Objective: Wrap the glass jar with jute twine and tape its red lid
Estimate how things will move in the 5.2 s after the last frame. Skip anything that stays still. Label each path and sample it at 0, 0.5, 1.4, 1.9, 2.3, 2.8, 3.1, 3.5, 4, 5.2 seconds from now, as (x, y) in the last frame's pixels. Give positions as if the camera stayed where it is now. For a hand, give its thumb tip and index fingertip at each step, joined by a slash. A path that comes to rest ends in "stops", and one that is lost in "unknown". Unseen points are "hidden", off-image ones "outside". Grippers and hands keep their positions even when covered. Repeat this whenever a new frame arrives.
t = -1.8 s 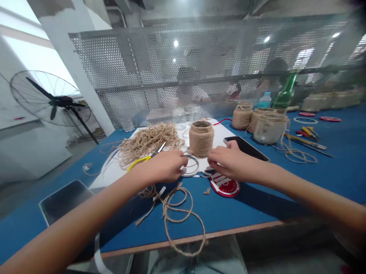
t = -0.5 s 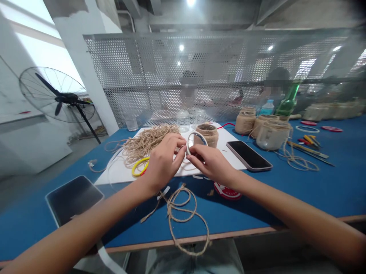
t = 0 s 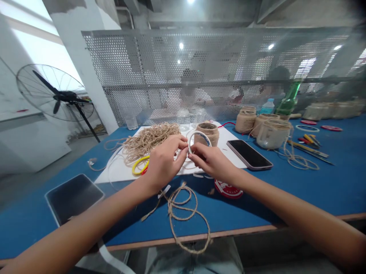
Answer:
white tape roll: (200, 144) (200, 144) (199, 145) (196, 148) (198, 154) (196, 152) (200, 147) (193, 171) (199, 165) (199, 165)
white tape strip: hidden hidden hidden hidden hidden (199, 159) (209, 175) (214, 170) (219, 166) (234, 180)
left hand: (186, 150)/(189, 149) (186, 151)/(186, 147) (187, 150)/(188, 150) (184, 150)/(183, 148) (189, 160)/(187, 157) (191, 169)/(191, 169) (197, 185)/(198, 184) (192, 165)/(193, 166) (210, 167)/(207, 169) (221, 182)/(219, 186)
right hand: (191, 156)/(192, 159) (190, 156)/(193, 158) (191, 156)/(193, 157) (201, 158)/(198, 165) (202, 156)/(198, 164) (202, 157)/(197, 162) (206, 152)/(201, 155) (194, 174)/(190, 178) (234, 166)/(233, 170) (245, 177)/(249, 181)

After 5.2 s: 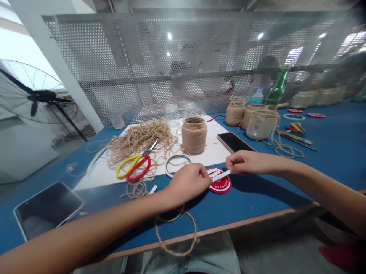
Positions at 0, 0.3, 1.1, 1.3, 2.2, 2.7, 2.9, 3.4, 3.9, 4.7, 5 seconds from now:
white tape roll: (178, 164) (178, 164) (178, 164) (178, 164) (178, 164) (178, 164) (178, 164) (177, 163) (176, 157) (183, 149) (179, 155)
left hand: (208, 179)/(206, 182) (207, 179)/(205, 182) (206, 180)/(205, 183) (205, 180)/(204, 183) (206, 181)/(202, 183) (199, 172)/(194, 176) (180, 168)/(172, 166) (170, 167)/(171, 168) (169, 153)/(173, 154) (174, 155)/(174, 154) (173, 153)/(172, 152)
right hand: (231, 171)/(236, 175) (227, 173)/(233, 176) (225, 173)/(231, 175) (224, 174)/(231, 175) (226, 173)/(235, 173) (233, 166)/(243, 171) (236, 167)/(245, 172) (218, 164)/(218, 168) (188, 165)/(186, 167) (180, 161)/(189, 165) (180, 161)/(181, 164)

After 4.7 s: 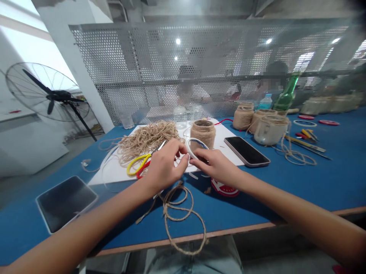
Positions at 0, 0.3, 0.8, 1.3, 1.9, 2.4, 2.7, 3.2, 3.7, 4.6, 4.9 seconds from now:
white tape roll: (198, 150) (194, 155) (195, 154) (195, 154) (191, 158) (188, 165) stops
white tape strip: hidden hidden (188, 154) (192, 158) (188, 152) (198, 157) (204, 160) (230, 182) stops
left hand: (186, 156)/(186, 154) (185, 154)/(184, 153) (184, 157)/(183, 158) (186, 161)/(184, 162) (181, 153)/(177, 156) (189, 154)/(185, 159) (196, 159)/(192, 163) (211, 172)/(212, 173) (220, 181)/(219, 182) (221, 181)/(216, 184) (221, 182)/(215, 186)
right hand: (191, 162)/(199, 167) (191, 162)/(192, 165) (203, 161)/(192, 165) (201, 157)/(193, 163) (201, 168)/(192, 173) (209, 154)/(208, 157) (214, 160)/(216, 164) (240, 179)/(247, 182) (240, 178)/(248, 181) (236, 179)/(243, 182) (238, 179)/(242, 184)

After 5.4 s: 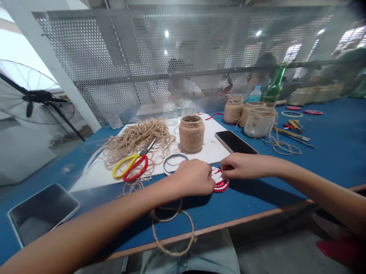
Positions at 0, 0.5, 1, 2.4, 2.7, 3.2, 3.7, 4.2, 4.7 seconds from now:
white tape strip: (218, 179) (218, 180) (218, 181) hidden hidden hidden hidden (215, 176) (226, 166)
left hand: (209, 180)/(205, 184) (210, 182)/(205, 184) (209, 183)/(203, 184) (201, 177)/(198, 177) (200, 177)/(197, 178) (199, 176)/(196, 178) (203, 180)/(199, 180) (206, 180)/(205, 183) (208, 181)/(212, 180)
right hand: (225, 175)/(229, 180) (225, 176)/(229, 180) (224, 176)/(231, 179) (211, 181)/(206, 184) (208, 182)/(207, 186) (207, 184)/(208, 184) (214, 183)/(213, 185) (217, 168)/(219, 174) (228, 154)/(228, 159)

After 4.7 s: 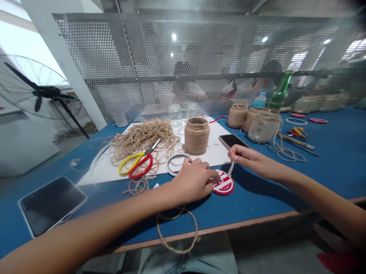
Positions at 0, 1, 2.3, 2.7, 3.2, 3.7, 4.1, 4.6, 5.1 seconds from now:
white tape strip: (231, 168) hidden (223, 177) (221, 179) (223, 182) stops
left hand: (213, 183)/(217, 182) (213, 164)/(210, 168) (209, 180)/(208, 184) (210, 183)/(208, 188) (213, 183)/(208, 187) stops
right hand: (233, 157)/(234, 162) (215, 164)/(216, 166) (232, 171)/(237, 177) (232, 174)/(237, 180) (231, 175)/(235, 180) stops

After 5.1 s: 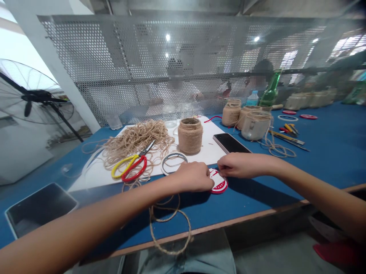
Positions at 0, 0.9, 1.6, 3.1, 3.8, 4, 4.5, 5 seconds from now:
white tape roll: (174, 163) (174, 163) (174, 163) hidden hidden (176, 166) (176, 165) (176, 155)
red round lid: (216, 181) (216, 182) (215, 182) (207, 178) stops
white tape strip: (217, 180) (217, 181) (217, 183) (207, 178) stops
left hand: (207, 183)/(203, 186) (207, 183)/(208, 183) (207, 183)/(214, 182) (194, 175)/(197, 176) (184, 162)/(187, 164) (176, 158)/(176, 159) (175, 176)/(177, 170) (170, 154)/(173, 153)
right hand: (222, 174)/(226, 178) (221, 175)/(231, 174) (219, 178)/(230, 176) (219, 175)/(220, 176) (217, 164)/(218, 167) (206, 165)/(209, 168) (187, 171)/(184, 170) (184, 158)/(184, 159)

